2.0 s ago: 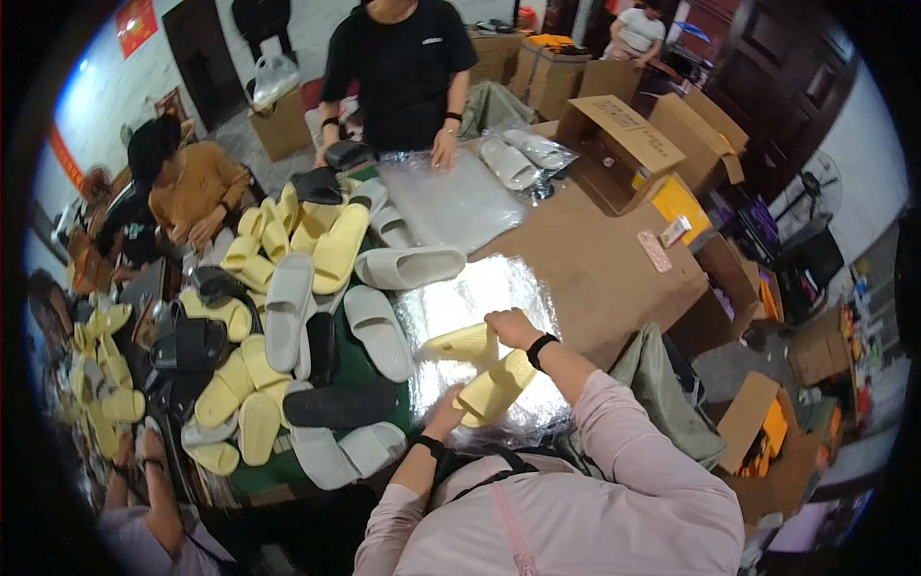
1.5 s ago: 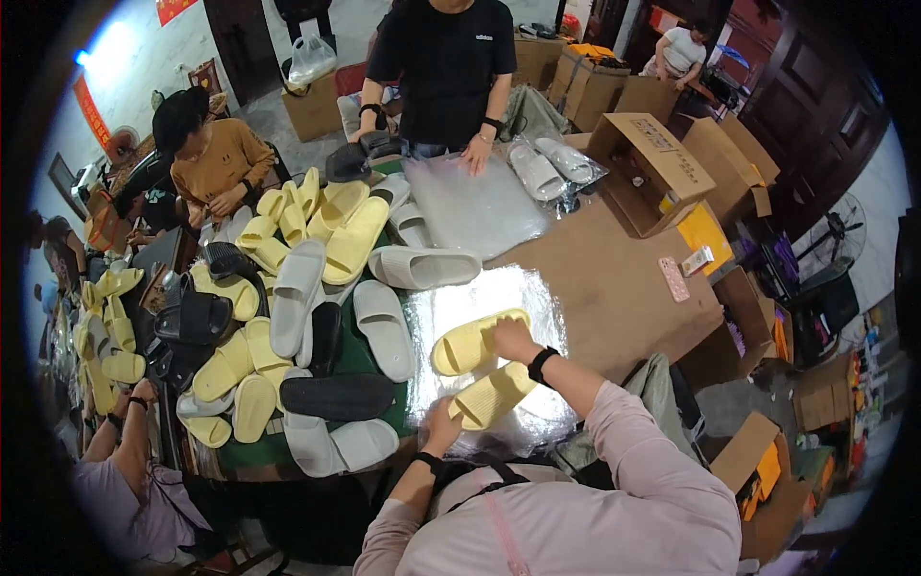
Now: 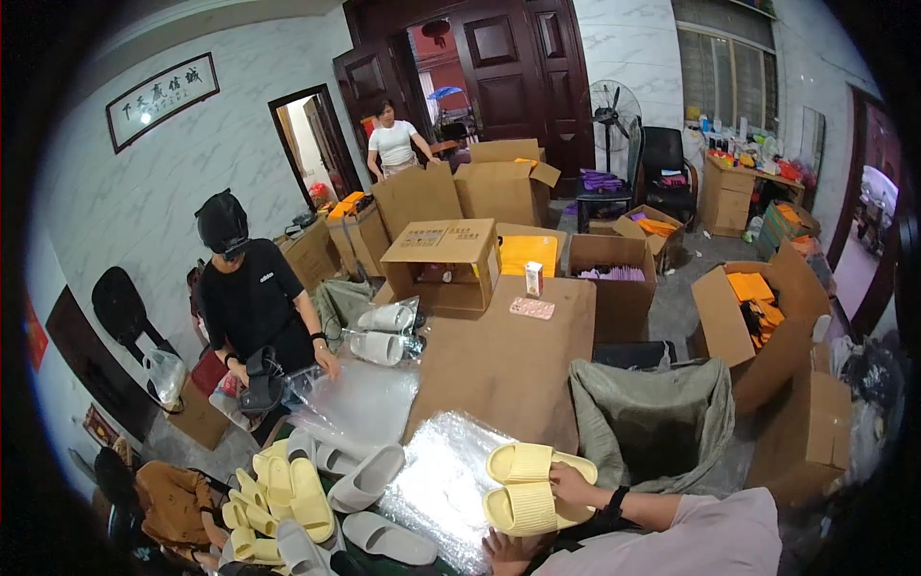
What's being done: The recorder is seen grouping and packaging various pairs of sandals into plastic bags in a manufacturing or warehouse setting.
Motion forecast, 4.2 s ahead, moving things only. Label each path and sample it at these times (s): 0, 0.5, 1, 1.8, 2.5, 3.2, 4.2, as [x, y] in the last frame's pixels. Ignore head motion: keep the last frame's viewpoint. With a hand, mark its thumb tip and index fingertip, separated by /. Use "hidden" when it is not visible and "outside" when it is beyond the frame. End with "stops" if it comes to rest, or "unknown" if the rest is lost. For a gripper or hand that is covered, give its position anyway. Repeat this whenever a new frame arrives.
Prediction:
pair of yellow sandals: [535, 490] [537, 504] [570, 485] [512, 467] [497, 474] [504, 366] [504, 366]
clear plastic bag: hidden [467, 485] [466, 489] [481, 466] [497, 477] [509, 373] [509, 373]
left hand: [530, 546]/[515, 526] [502, 526]/[502, 525] [517, 515]/[510, 509] [554, 496]/[548, 477] [515, 505]/[501, 491] [521, 524]/[509, 517] outside
right hand: [543, 485]/[535, 476] [547, 499]/[536, 500] [570, 476]/[567, 476] [520, 480]/[518, 470] [510, 454]/[506, 459] [510, 465]/[496, 451] [523, 545]/[502, 536]

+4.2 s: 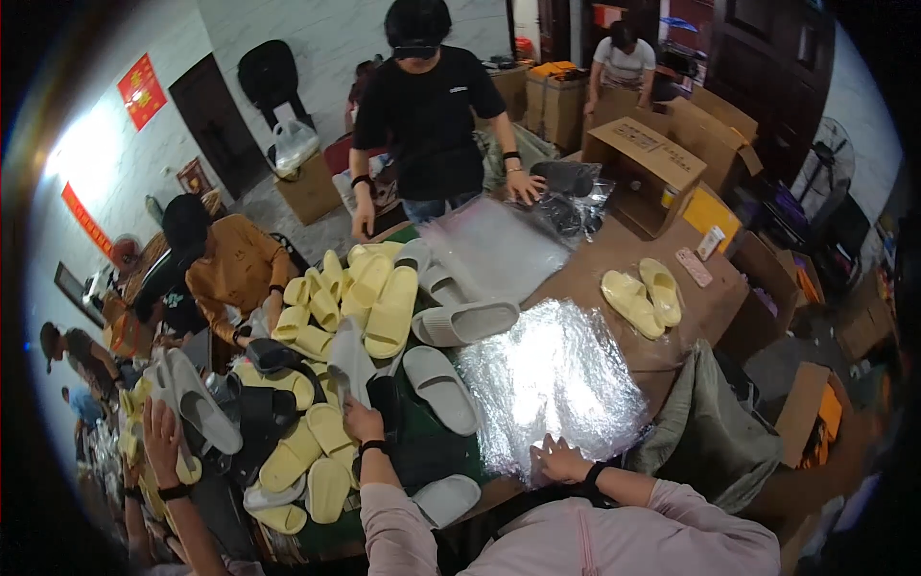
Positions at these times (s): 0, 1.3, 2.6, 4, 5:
pair of grey sandals: [350, 363] [541, 386] [629, 428] [646, 441] [621, 439]
left hand: [372, 409]/[345, 393] [541, 416]/[516, 405] [563, 455]/[573, 439] [568, 453]/[568, 440] [566, 432]/[568, 419]
right hand: [543, 469]/[533, 448] [562, 410]/[570, 408] [652, 428]/[637, 419] [652, 441]/[645, 438] [628, 438]/[618, 435]

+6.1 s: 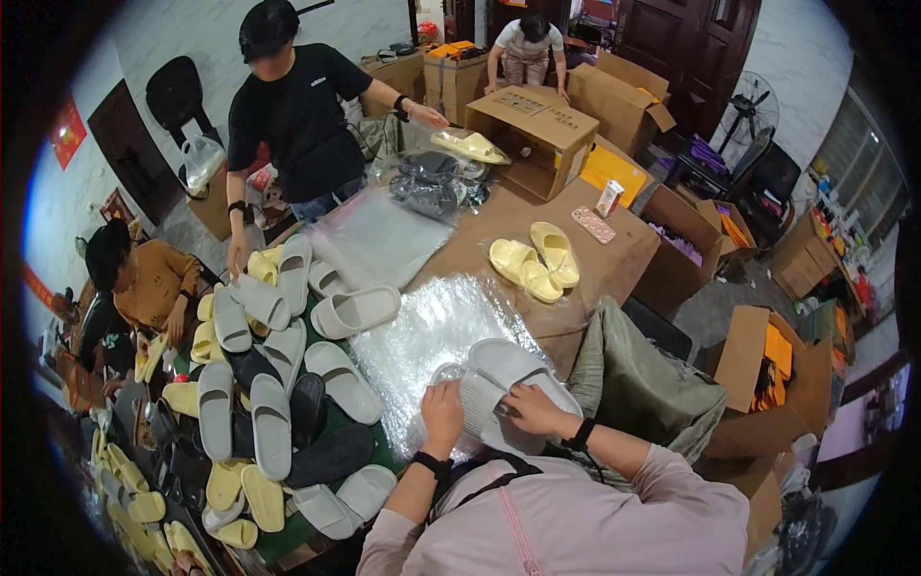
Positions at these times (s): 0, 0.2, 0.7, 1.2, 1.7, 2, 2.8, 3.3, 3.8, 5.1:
pair of grey sandals: [497, 392] [495, 385] [480, 340] [466, 379] [457, 382] [484, 370] [504, 242] stops
pair of grey sandals: [245, 418] [245, 418] [245, 418] [245, 418] [245, 418] [245, 418] [245, 418] [245, 418] [224, 401] [452, 348]
clear plastic bag: [460, 367] [461, 366] [470, 344] [466, 375] [465, 373] [483, 365] [507, 250] stops
left hand: [458, 396]/[458, 384] [473, 399]/[476, 385] [495, 413]/[507, 401] [447, 383]/[449, 378] [464, 362]/[466, 361] [430, 339]/[432, 335] [486, 425]/[480, 415] [316, 452]/[284, 459] [244, 419]/[240, 428] [467, 380]/[466, 391]
right hand: [513, 419]/[504, 403] [509, 418]/[501, 400] [486, 386]/[488, 369] [460, 363]/[462, 354] [499, 391]/[501, 366] [500, 292]/[506, 293] [496, 344]/[490, 332] [472, 423]/[460, 402] [470, 429]/[463, 402] [489, 329]/[485, 324]

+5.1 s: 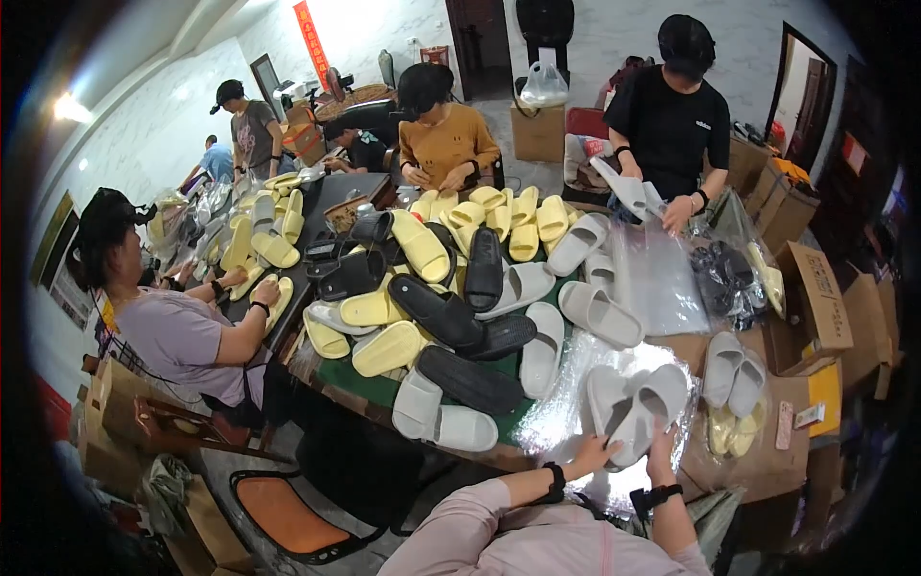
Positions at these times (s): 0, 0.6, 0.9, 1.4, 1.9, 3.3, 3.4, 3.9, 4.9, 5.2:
pair of grey sandals: [635, 408] [618, 419] [622, 419] [670, 454] [606, 522] [642, 475] [642, 460] [631, 430] [655, 468] [703, 387]
clear plastic bag: hidden hidden hidden [598, 403] [619, 416] [618, 436] [626, 439] [618, 424] [647, 463] [701, 382]
left hand: [615, 437]/[602, 442] [569, 457]/[568, 453] [571, 487]/[586, 479] [578, 473]/[585, 464] [599, 459]/[600, 455] [607, 474]/[625, 468] [612, 483]/[632, 479] [644, 446]/[654, 444] [655, 432]/[663, 439] [614, 399]/[615, 374]
right hand: [666, 421]/[664, 414] [636, 430]/[647, 420] [610, 423]/[619, 414] [674, 473]/[676, 462] [626, 534]/[619, 532] [637, 484]/[639, 489] [633, 475]/[639, 473] [639, 435]/[648, 415] [692, 450]/[694, 444] [766, 369]/[767, 366]

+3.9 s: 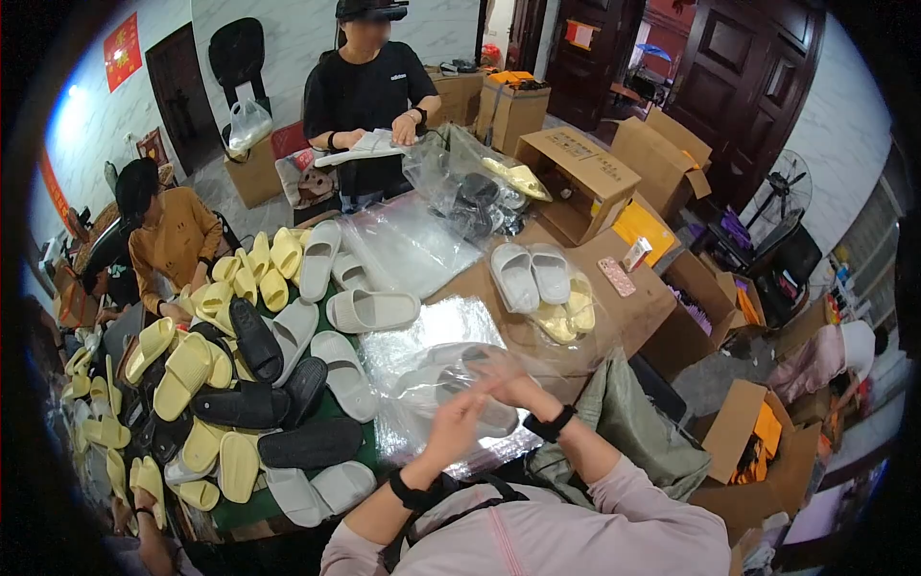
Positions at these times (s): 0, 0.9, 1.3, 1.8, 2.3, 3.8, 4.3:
pair of grey sandals: [463, 392] [504, 412] [496, 315] [543, 253] stops
pair of black sandals: [247, 376] [247, 376] [247, 376] [247, 376] [247, 376] [396, 359] [450, 391]
clear plastic bag: [453, 392] [499, 410] [495, 310] [542, 261] stops
left hand: [482, 400]/[492, 389] [472, 389]/[488, 386] [422, 381]/[407, 360] [452, 466]/[451, 449] [424, 448]/[420, 434] [413, 364]/[410, 352] [459, 452]/[453, 442]
right hand: [480, 387]/[474, 365] [528, 373]/[526, 366] [549, 259]/[549, 256] [559, 317]/[562, 306] [464, 473]/[458, 461] [469, 473]/[470, 457] [473, 456]/[472, 451]

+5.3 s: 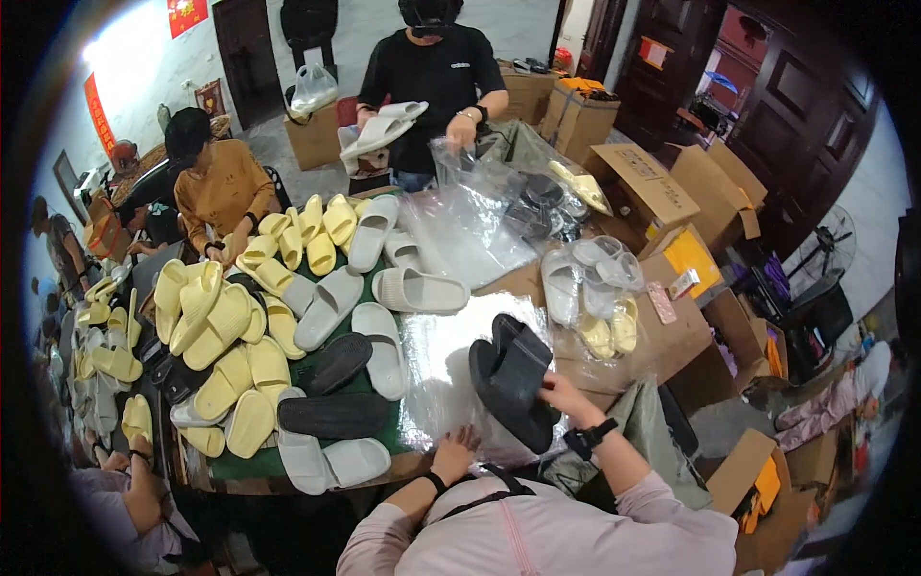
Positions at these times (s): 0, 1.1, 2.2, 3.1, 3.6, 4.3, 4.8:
pair of black sandals: [514, 380] [541, 451] [519, 384] [510, 356] [507, 401] [592, 241] [596, 272]
clear plastic bag: [468, 374] [484, 381] [519, 386] [514, 362] [497, 399] [582, 243] [594, 278]
left hand: [473, 457]/[477, 439] [483, 408]/[481, 406] [533, 440]/[543, 433] [534, 429]/[549, 422] [493, 374]/[499, 369] [479, 453]/[477, 437] [483, 467]/[483, 453]
right hand: [533, 393]/[530, 388] [569, 454]/[555, 452] [528, 400]/[533, 395] [517, 373]/[518, 353] [561, 395]/[562, 388] [650, 205]/[640, 205] [610, 354]/[609, 349]

